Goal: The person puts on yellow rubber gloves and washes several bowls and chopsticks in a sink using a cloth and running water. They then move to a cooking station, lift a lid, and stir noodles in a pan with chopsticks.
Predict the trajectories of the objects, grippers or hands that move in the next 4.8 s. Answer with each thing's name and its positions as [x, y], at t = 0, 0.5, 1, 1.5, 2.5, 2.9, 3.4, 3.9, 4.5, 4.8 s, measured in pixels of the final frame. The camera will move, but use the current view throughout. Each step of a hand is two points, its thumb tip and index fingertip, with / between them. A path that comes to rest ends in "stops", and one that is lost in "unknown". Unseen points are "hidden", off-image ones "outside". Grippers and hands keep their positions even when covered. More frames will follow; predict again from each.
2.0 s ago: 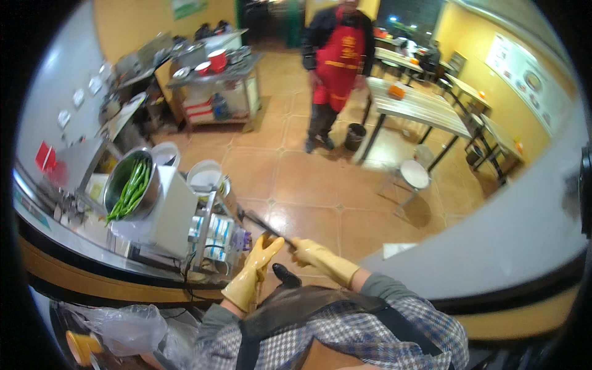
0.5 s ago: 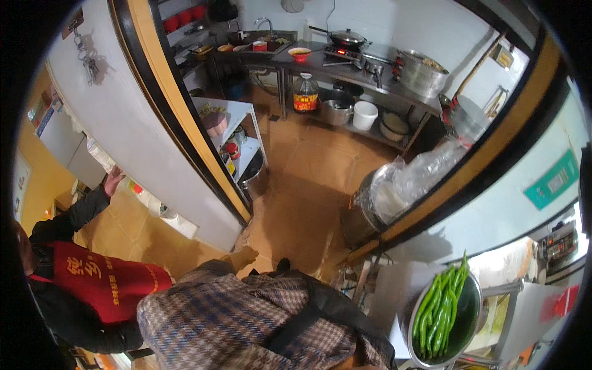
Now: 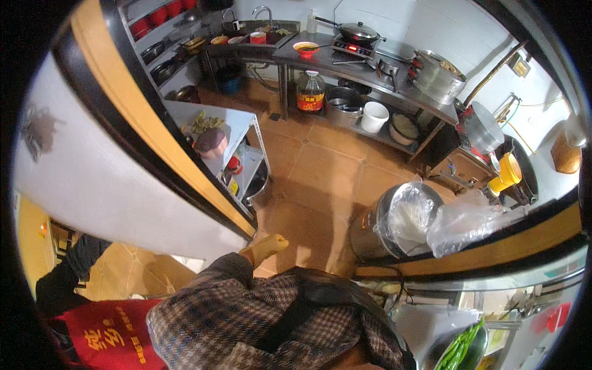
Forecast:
red bowl with white inside and chili sauce stains: [306, 49] [306, 49] [306, 49] [306, 49] [304, 51] [297, 72] [294, 104] [306, 119] [293, 114] [269, 94]
pair of black chopsticks: [321, 46] [321, 46] [321, 46] [321, 46] [321, 46] [301, 60] [292, 82] [291, 92] [273, 83] [266, 80]
left hand: [288, 241]/[281, 248] [305, 187]/[304, 188] [302, 139]/[304, 141] [315, 84]/[317, 90] [298, 57]/[298, 61] [288, 82]/[289, 84] [292, 125]/[283, 124] [314, 140]/[300, 141] [297, 133]/[287, 135] [263, 111]/[261, 110]
right hand: [387, 275]/[384, 281] [391, 214]/[388, 221] [388, 145]/[387, 153] [376, 96]/[376, 104] [328, 57]/[323, 54] [303, 57]/[298, 59] [290, 68]/[288, 76] [283, 84]/[284, 93] [272, 81]/[272, 90] [266, 66]/[264, 74]

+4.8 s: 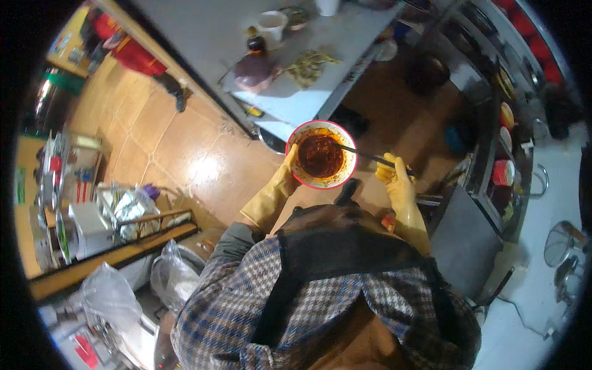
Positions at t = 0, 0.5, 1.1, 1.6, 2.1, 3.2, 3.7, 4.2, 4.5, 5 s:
red bowl with white inside and chili sauce stains: [321, 154] [404, 96] [462, 64] [467, 59] [467, 61] [455, 53] [498, 99] [502, 144] [508, 144] [508, 144]
pair of black chopsticks: [375, 158] [445, 125] [482, 79] [483, 59] [485, 59] [500, 101] hidden hidden hidden hidden
left hand: [294, 144]/[313, 144] [380, 86]/[391, 95] [447, 50]/[454, 59] [452, 48]/[454, 56] [451, 48]/[450, 55] [448, 48]/[444, 53] [496, 91]/[490, 95] [490, 130]/[491, 134] [486, 146]/[479, 149] [479, 205]/[460, 207]
right hand: [401, 160]/[387, 156] [459, 142]/[449, 137] [479, 86]/[477, 86] [481, 74]/[481, 73] [475, 64]/[473, 61] [505, 112]/[500, 115] [502, 134]/[503, 144] [448, 151]/[443, 161] [420, 131]/[412, 137] [385, 193]/[372, 201]

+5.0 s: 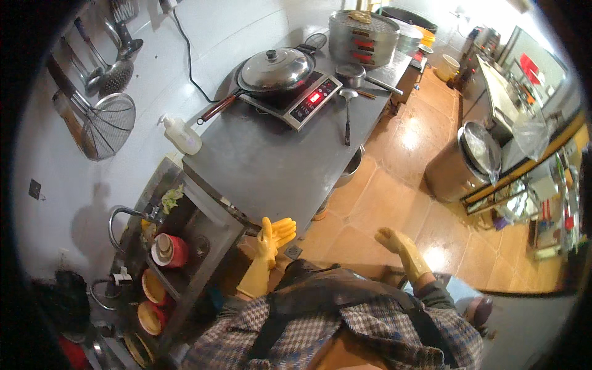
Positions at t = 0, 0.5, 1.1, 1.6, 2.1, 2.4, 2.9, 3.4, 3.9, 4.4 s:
steel wok lid with black knob: [275, 68] [275, 68] [269, 65] [369, 25] stops
pair of brown wooden chopsticks: [364, 93] [364, 93] [364, 93] [364, 93] [343, 99] [342, 96] [362, 59] [347, 68] [340, 82] [295, 62]
long-handled steel water scoop: [352, 75] [352, 75] [352, 75] [352, 75] [352, 75] [341, 83] [328, 59] stops
left hand: [265, 218]/[285, 220] [300, 146]/[305, 145] [283, 188]/[286, 187] [340, 116]/[336, 117] [362, 108]/[359, 107] [360, 105]/[360, 106] [370, 62]/[367, 50] [347, 87]/[344, 85] [343, 97]/[341, 95] [302, 162]/[290, 162]
right hand: [377, 237]/[380, 230] [324, 95]/[326, 87] [268, 46]/[267, 45] [367, 8]/[369, 11] [377, 61]/[369, 54] [378, 99]/[372, 87] [361, 72]/[353, 66] [348, 63]/[333, 61] [343, 70]/[336, 74] [291, 45]/[291, 55]

